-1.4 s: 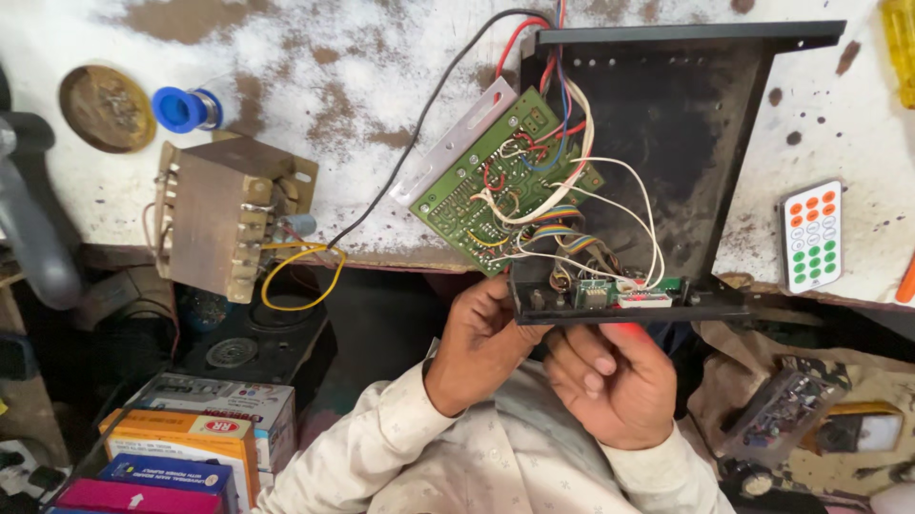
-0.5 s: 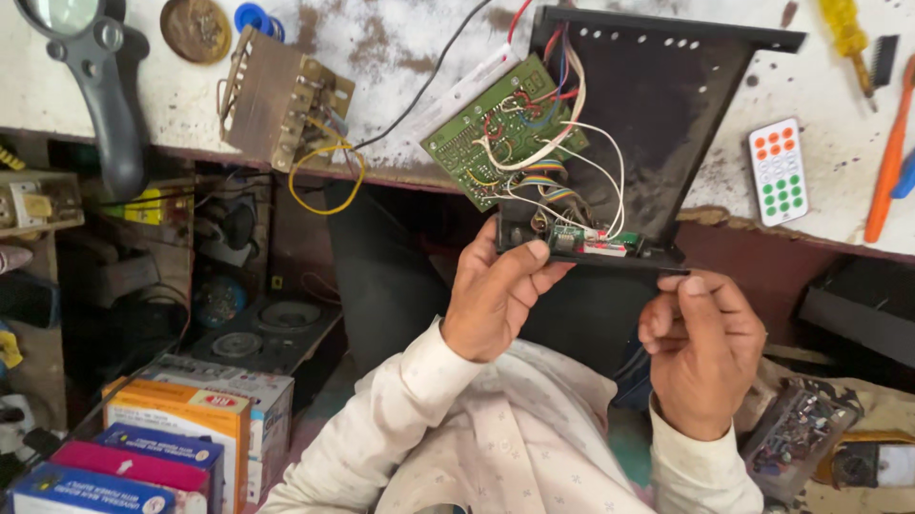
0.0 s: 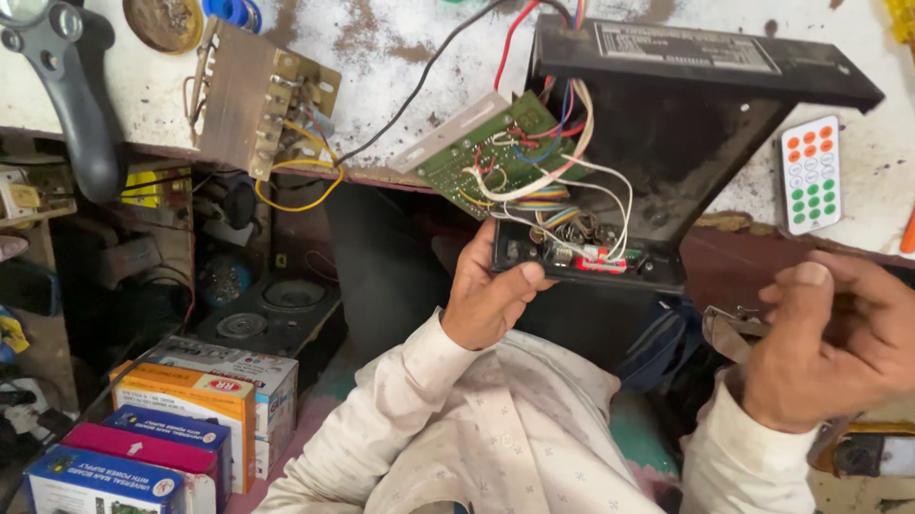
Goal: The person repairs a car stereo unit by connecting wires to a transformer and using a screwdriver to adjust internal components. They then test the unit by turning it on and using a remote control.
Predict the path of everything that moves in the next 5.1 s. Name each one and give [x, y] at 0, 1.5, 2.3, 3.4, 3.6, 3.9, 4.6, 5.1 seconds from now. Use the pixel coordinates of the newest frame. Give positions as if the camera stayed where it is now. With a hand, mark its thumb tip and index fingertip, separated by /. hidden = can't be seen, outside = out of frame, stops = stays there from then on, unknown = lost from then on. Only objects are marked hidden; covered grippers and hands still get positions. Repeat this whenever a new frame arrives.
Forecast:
black car stereo unit with green circuit board: [636, 150] [677, 65] [668, 79] [717, 41] [720, 32] [721, 26] [715, 33] [708, 45]
metal tweezers: hidden outside hidden [768, 35] [767, 26] [766, 34] [742, 57] [746, 69]
left hand: [535, 269]/[538, 214] [582, 170]/[579, 124] [558, 198]/[550, 136] [598, 153]/[588, 105] [597, 153]/[585, 102] [596, 150]/[586, 97] [591, 156]/[577, 101] [589, 163]/[576, 109]
right hand: [809, 278]/[808, 273] outside outside [697, 77]/[714, 42] [693, 76]/[711, 38] [689, 83]/[708, 49] [679, 94]/[692, 76] [688, 106]/[695, 97]

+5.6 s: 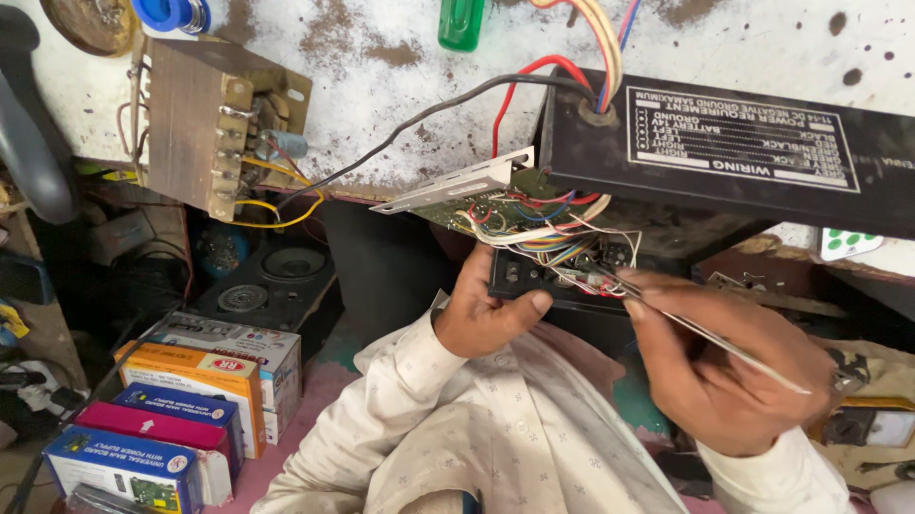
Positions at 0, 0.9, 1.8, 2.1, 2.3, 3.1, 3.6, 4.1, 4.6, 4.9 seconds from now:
black car stereo unit with green circuit board: [672, 186] [659, 212] [665, 193] [666, 189] [665, 189] [662, 192] [663, 194] [679, 204] stops
metal tweezers: [701, 330] [672, 382] [685, 359] [677, 340] [665, 332] [661, 348] [676, 331] [693, 335] [662, 344] [651, 340]
left hand: [542, 298]/[536, 227] [534, 330]/[529, 261] [543, 309]/[536, 242] [543, 306]/[536, 235] [540, 307]/[533, 235] [539, 309]/[533, 239] [539, 309]/[532, 234] [540, 307]/[539, 240] stops
right hand: [642, 299]/[658, 285] [621, 356]/[636, 347] [632, 324]/[644, 316] [625, 312]/[639, 301] [617, 307]/[634, 295] [616, 322]/[640, 309] [623, 305]/[647, 301] [640, 311]/[666, 309] [615, 314]/[633, 307] [607, 311]/[623, 305]

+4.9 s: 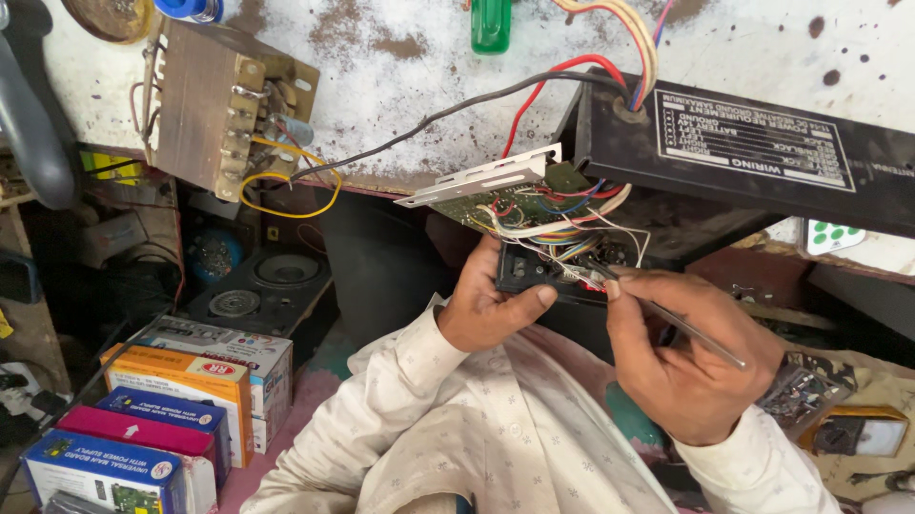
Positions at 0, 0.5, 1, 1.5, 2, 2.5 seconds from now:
black car stereo unit with green circuit board: [686, 183] [701, 189] [696, 187] [684, 187] [683, 201] [677, 203]
metal tweezers: [668, 314] [667, 301] [690, 309] [656, 316] [697, 319] [689, 300]
right hand: [621, 287]/[638, 279] [621, 278]/[632, 268] [637, 286]/[660, 280] [615, 290]/[631, 285] [647, 294]/[669, 283] [642, 277]/[658, 265]

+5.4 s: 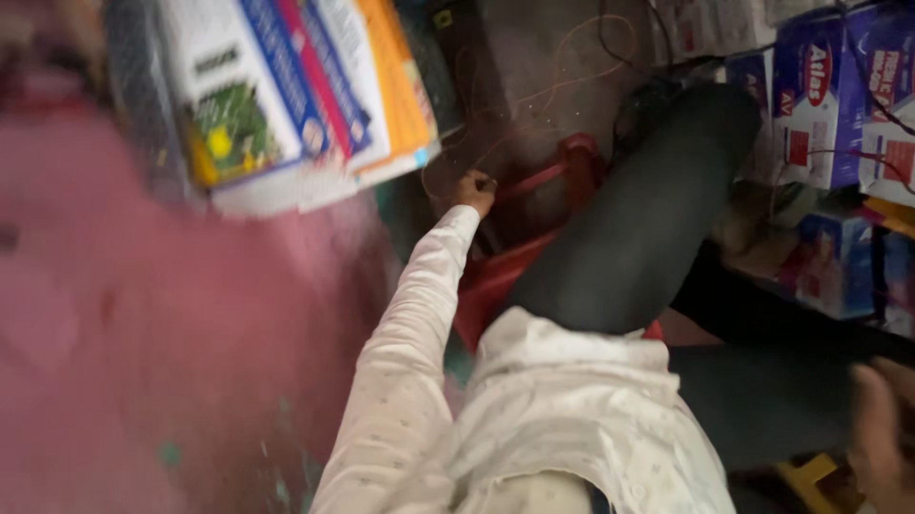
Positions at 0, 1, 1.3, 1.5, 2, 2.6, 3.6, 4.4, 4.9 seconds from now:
red and yellow twisted wire: [529, 103] [529, 103] [529, 103] [529, 103] [529, 103] [564, 94] [736, 205] [607, 241] [667, 307]
left hand: [505, 167]/[494, 162] [565, 118]/[555, 104] [591, 124]/[582, 105] [594, 129]/[588, 106] [561, 114]/[566, 85] [564, 101]/[563, 96] [833, 226]/[825, 193] [628, 252]/[634, 228] [654, 325]/[672, 311]
right hand: [843, 371]/[888, 355] [689, 98]/[738, 42] [708, 137]/[743, 90] [697, 157]/[723, 122] [693, 215]/[724, 187] [685, 154]/[706, 125] [593, 212]/[584, 183] [630, 277]/[613, 280] [735, 302]/[713, 289]

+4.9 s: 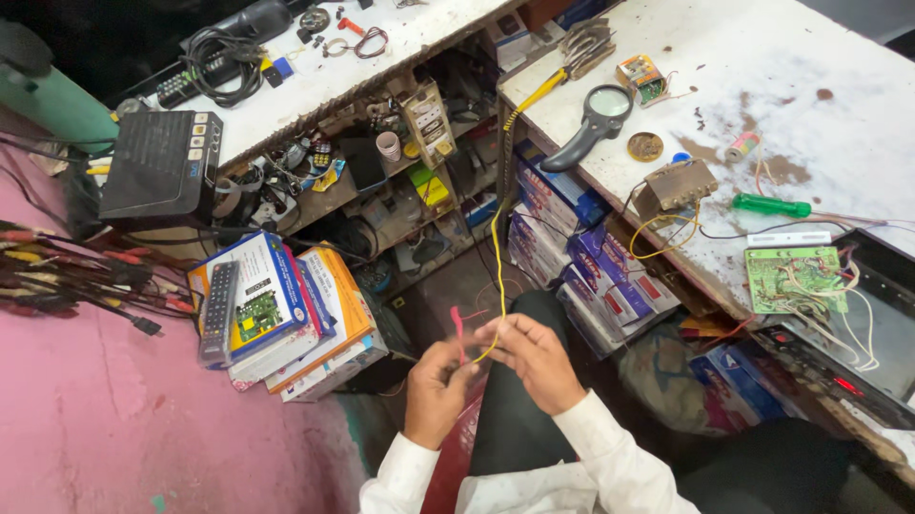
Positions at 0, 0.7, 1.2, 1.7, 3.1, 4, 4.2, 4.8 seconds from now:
red and yellow twisted wire: [479, 357] [498, 361] [538, 275] [502, 253] [573, 266] [625, 131] [642, 113] [686, 64]
left hand: [472, 370]/[465, 343] [485, 389]/[498, 379] [496, 363]/[497, 344] [462, 343]/[453, 320] [565, 250]/[571, 235] [674, 42]/[670, 59] unknown
right hand: [508, 331]/[495, 331] [476, 354]/[474, 358] [503, 314]/[496, 328] [459, 282]/[453, 296] [542, 336]/[555, 310] [630, 93]/[620, 95] [633, 99]/[633, 85] [750, 145]/[756, 150]

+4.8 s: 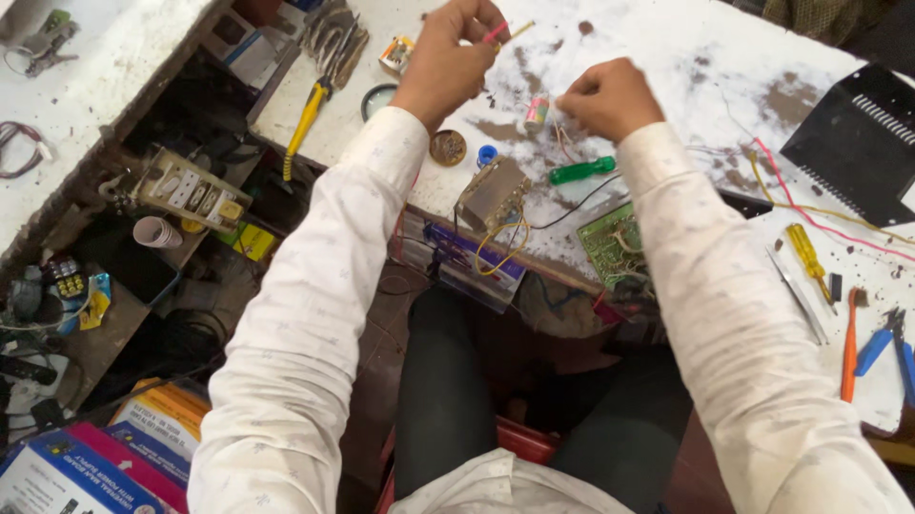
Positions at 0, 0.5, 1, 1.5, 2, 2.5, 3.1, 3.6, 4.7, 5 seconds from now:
red and yellow twisted wire: [469, 50] [525, 62] [552, 90] [553, 94] [551, 104] [509, 65] [549, 82] [553, 84] [556, 89] [551, 80]
left hand: [491, 51]/[497, 40] [538, 67]/[546, 61] [563, 96]/[567, 94] [565, 101]/[560, 108] [562, 110]/[558, 112] [524, 72]/[526, 77] [562, 91]/[568, 92] [571, 93]/[573, 95] [569, 115]/[565, 111] [564, 98]/[560, 89]
right hand: [563, 101]/[569, 102] [566, 103]/[568, 103] [579, 99]/[576, 108] [578, 107]/[580, 111] [587, 114]/[578, 120] [597, 110]/[606, 95] [572, 108]/[569, 108] [576, 106]/[572, 109] [595, 96]/[598, 96] [603, 97]/[594, 98]

